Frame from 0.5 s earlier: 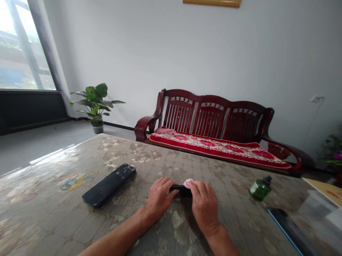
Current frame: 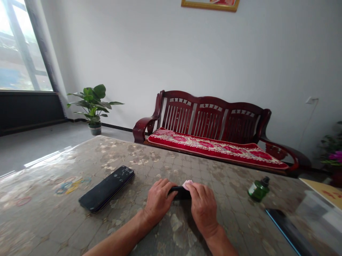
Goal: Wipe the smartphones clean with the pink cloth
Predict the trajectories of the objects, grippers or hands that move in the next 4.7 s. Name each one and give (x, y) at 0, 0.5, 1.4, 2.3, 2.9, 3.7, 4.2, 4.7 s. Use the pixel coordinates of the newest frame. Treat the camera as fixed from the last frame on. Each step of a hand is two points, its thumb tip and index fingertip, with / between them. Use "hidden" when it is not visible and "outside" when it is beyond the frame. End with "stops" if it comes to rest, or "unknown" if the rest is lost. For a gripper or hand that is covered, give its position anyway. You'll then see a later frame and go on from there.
black smartphone: (179, 193) (180, 192) (183, 189) (180, 189) (177, 187) (176, 186) stops
small pink cloth: (187, 184) (189, 184) (202, 181) (202, 184) (200, 184) (193, 180) (196, 179) (193, 180)
left hand: (175, 190)/(177, 189) (174, 190)/(176, 189) (172, 188)/(173, 187) (197, 186)/(196, 187) (192, 184)/(193, 186) (185, 183)/(185, 183) (180, 182)/(180, 182) (175, 182)/(176, 183)
right hand: (191, 190)/(186, 184) (192, 189)/(188, 184) (205, 184)/(201, 180) (204, 185)/(200, 184) (202, 186)/(197, 183) (199, 188)/(194, 179) (200, 184)/(195, 178) (199, 185)/(193, 180)

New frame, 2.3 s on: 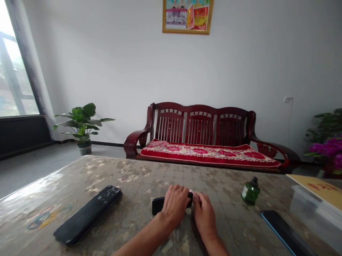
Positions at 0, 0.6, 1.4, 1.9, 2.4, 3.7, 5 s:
black smartphone: (171, 203) (166, 200) (163, 199) (163, 198) (163, 197) (162, 199) (162, 200)
small pink cloth: (193, 194) (189, 194) (180, 190) (183, 189) (179, 190) (175, 197) (172, 199)
left hand: (188, 197)/(187, 198) (182, 195)/(182, 198) (172, 195)/(173, 196) (167, 195)/(167, 195) (162, 196)/(163, 196) (165, 198)/(166, 199) (166, 199)/(168, 201)
right hand: (194, 195)/(191, 194) (191, 196)/(187, 193) (187, 198)/(180, 190) (186, 194)/(181, 188) (185, 195)/(178, 191) (179, 198)/(174, 196) (179, 198)/(171, 198)

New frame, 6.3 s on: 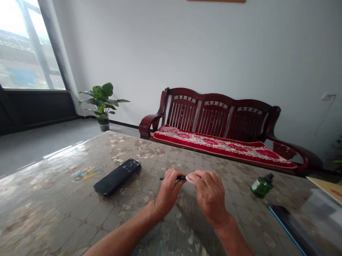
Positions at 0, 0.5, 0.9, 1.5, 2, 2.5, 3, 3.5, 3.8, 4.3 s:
small pink cloth: (190, 178) (193, 178) (191, 178) (192, 178) (194, 176) (192, 177) (193, 176) (195, 174) (199, 173) (191, 179)
left hand: (183, 178)/(185, 179) (183, 177)/(185, 178) (183, 176)/(184, 178) (183, 176)/(184, 178) (181, 176)/(182, 176) (182, 176)/(183, 177) (182, 176)/(183, 176) (180, 175)/(180, 174) (176, 172)/(177, 171) (179, 171)/(179, 170)
right hand: (195, 179)/(189, 178) (196, 178)/(190, 177) (196, 178)/(191, 177) (196, 178)/(191, 177) (198, 176)/(193, 175) (197, 177)/(191, 176) (197, 177)/(191, 176) (199, 175)/(194, 173) (200, 173)/(196, 172) (192, 178)/(188, 174)

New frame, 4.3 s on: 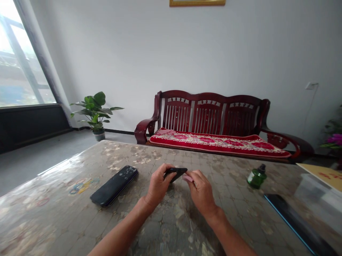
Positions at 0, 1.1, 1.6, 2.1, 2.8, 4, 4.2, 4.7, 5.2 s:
black smartphone: (174, 174) (181, 174) (169, 188) (170, 190) (174, 192) (183, 198) (184, 199) (186, 200) (187, 201)
small pink cloth: (186, 178) (190, 175) (178, 182) (182, 177) (179, 182) (191, 175) (189, 176) (188, 177) (193, 181)
left hand: (174, 172)/(174, 171) (183, 175)/(179, 176) (166, 193)/(164, 195) (166, 197)/(165, 197) (168, 199)/(169, 197) (178, 219)/(181, 210) (179, 220)/(181, 215) (181, 218)/(182, 215) (180, 223)/(183, 217)
right hand: (187, 177)/(183, 174) (190, 175)/(188, 173) (184, 183)/(175, 177) (185, 180)/(179, 174) (183, 186)/(176, 178) (192, 176)/(189, 174) (191, 177)/(188, 175) (191, 177)/(187, 175) (197, 183)/(191, 182)

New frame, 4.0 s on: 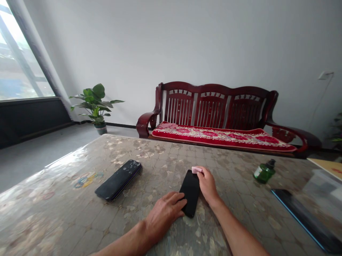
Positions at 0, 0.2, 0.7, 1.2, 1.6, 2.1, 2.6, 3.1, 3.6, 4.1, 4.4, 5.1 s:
small pink cloth: (196, 169) (194, 170) (193, 171) (198, 176) (197, 173) (194, 179) (190, 180) (189, 181) (188, 183) (187, 187) (189, 177) (189, 188)
left hand: (184, 213)/(188, 204) (185, 214)/(188, 209) (187, 212)/(189, 209) (187, 217)/(190, 211) (187, 213)/(190, 213) stops
right hand: (198, 171)/(195, 168) (197, 171)/(193, 169) (196, 172)/(192, 170) (203, 178)/(196, 177) (201, 176)/(194, 178) (198, 182)/(191, 183) (196, 182)/(189, 184) (195, 183)/(188, 185) (194, 183)/(187, 185) (192, 186)/(186, 190) (192, 179)/(188, 182) (194, 190)/(188, 193)

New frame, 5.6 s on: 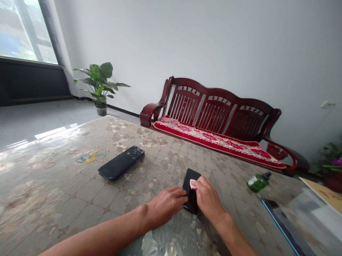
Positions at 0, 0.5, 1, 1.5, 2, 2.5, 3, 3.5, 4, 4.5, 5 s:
black smartphone: (191, 191) (191, 191) (191, 190) (191, 190) (191, 189) (191, 189) (191, 189) (190, 189) (191, 188) (193, 181) (193, 178)
small pink cloth: (192, 183) (195, 182) (192, 182) (190, 179) (188, 189) (187, 191) (187, 191) (187, 190) (187, 189) (190, 177) (192, 172)
left hand: (185, 205)/(188, 207) (184, 206)/(188, 207) (183, 205)/(189, 207) (184, 206)/(187, 206) (185, 200)/(189, 193) (187, 198)/(188, 198) (184, 192)/(183, 198) (180, 206)/(185, 194) (184, 206)/(188, 197) (188, 201)/(190, 190) (189, 195)/(190, 186)
right hand: (198, 186)/(190, 187) (200, 184)/(193, 185) (197, 185)/(190, 188) (195, 182)/(188, 184) (191, 189)/(185, 186) (190, 193)/(184, 183) (185, 194)/(181, 179) (190, 192)/(184, 193) (190, 194)/(185, 196) (192, 181)/(187, 182) (196, 175)/(191, 177)

